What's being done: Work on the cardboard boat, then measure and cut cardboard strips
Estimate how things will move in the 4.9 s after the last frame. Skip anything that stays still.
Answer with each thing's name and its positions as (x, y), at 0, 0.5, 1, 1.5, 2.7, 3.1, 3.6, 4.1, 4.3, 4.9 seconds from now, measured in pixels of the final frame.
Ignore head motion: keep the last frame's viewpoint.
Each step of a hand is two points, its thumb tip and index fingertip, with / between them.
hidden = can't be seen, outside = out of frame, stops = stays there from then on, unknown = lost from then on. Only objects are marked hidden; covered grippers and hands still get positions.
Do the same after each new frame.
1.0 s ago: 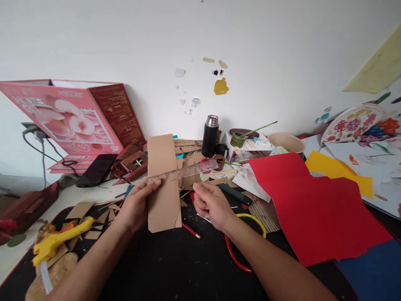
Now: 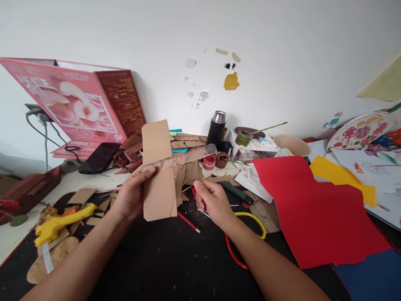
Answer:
long brown cardboard strip: (159, 171) (163, 173) (170, 178) (173, 179) (175, 180) stops
clear plastic ruler: (179, 159) (185, 165) (191, 176) (197, 177) (197, 179) stops
left hand: (158, 168)/(156, 165) (164, 172)/(162, 167) (173, 178)/(174, 174) (174, 179)/(177, 174) (175, 180)/(177, 175) stops
right hand: (196, 179)/(202, 200) (196, 179)/(197, 199) (201, 175)/(194, 186) (200, 174)/(201, 190) (197, 177)/(198, 191) (197, 176)/(197, 193) (197, 176)/(197, 193) (194, 178)/(195, 192) stops

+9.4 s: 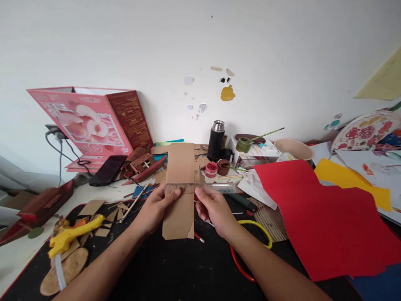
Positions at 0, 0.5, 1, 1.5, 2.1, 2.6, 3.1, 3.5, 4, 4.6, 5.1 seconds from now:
long brown cardboard strip: (180, 190) (180, 190) (180, 191) (179, 190) (179, 191) (178, 192) (179, 191) (177, 191) (180, 187) (166, 187) (168, 205)
clear plastic ruler: (200, 188) (201, 188) (200, 188) (200, 189) (200, 189) (199, 189) (199, 189) (198, 188) (200, 185) (193, 193) (203, 191)
left hand: (182, 189)/(183, 187) (183, 189)/(183, 188) (182, 190)/(182, 187) (183, 190)/(183, 188) (182, 191)/(183, 189) (182, 190)/(183, 187) (183, 190)/(183, 188) (180, 189)/(181, 185) (167, 178)/(172, 177) (162, 175)/(163, 175) (168, 187)/(172, 183)
right hand: (195, 187)/(196, 200) (196, 187)/(195, 199) (196, 187)/(195, 200) (196, 188)/(197, 202) (195, 188)/(197, 202) (194, 188)/(197, 203) (194, 188)/(197, 203) (199, 183)/(200, 199) (203, 180)/(205, 203) (199, 186)/(200, 204) (207, 178)/(211, 194)

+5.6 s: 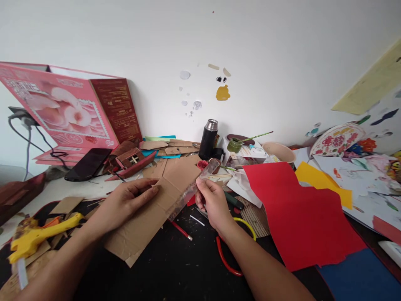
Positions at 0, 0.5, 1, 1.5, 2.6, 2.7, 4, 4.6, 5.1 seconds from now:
long brown cardboard strip: (157, 206) (161, 210) (180, 172) (185, 174) (183, 184) (183, 185) (188, 188) stops
clear plastic ruler: (195, 190) (196, 194) (202, 181) (191, 186) (178, 190) (177, 193) (182, 190) stops
left hand: (163, 190)/(166, 185) (153, 183)/(166, 185) (158, 186)/(160, 187) (163, 183)/(167, 170) (159, 181)/(158, 176) (162, 184)/(161, 180) (169, 192)/(169, 188) stops
right hand: (197, 177)/(201, 194) (197, 178)/(201, 195) (209, 170)/(208, 185) (197, 178)/(197, 190) (184, 198)/(182, 197) (180, 200)/(179, 192) (188, 192)/(184, 187) stops

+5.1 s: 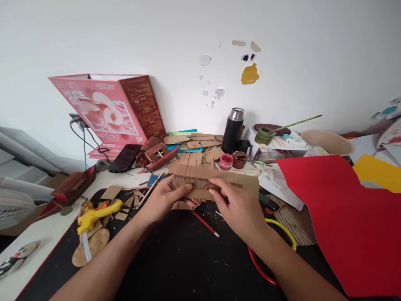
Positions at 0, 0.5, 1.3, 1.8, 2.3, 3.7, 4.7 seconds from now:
long brown cardboard strip: (216, 186) (215, 185) (209, 174) (207, 171) (200, 157) (215, 172) (214, 171)
clear plastic ruler: (208, 185) (208, 184) (201, 174) (200, 172) (190, 160) (205, 174) (205, 175)
left hand: (195, 185)/(194, 183) (195, 185)/(195, 182) (188, 177)/(187, 172) (188, 175)/(186, 171) (174, 169)/(169, 165) (188, 178)/(187, 174) (190, 179)/(190, 173)
right hand: (213, 186)/(208, 181) (212, 187)/(208, 181) (214, 189)/(207, 184) (214, 188)/(209, 175) (211, 185)/(207, 183) (238, 166)/(235, 190) (234, 168)/(233, 193)

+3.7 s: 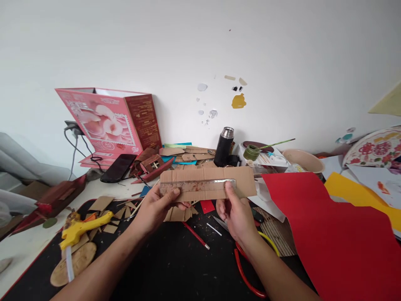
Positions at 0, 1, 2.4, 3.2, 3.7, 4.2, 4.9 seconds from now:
left hand: (183, 189)/(182, 186) (184, 190)/(184, 185) (185, 192)/(186, 188) (185, 191)/(182, 195) (184, 190)/(183, 193) (184, 191)/(184, 189) (182, 189)/(181, 185)

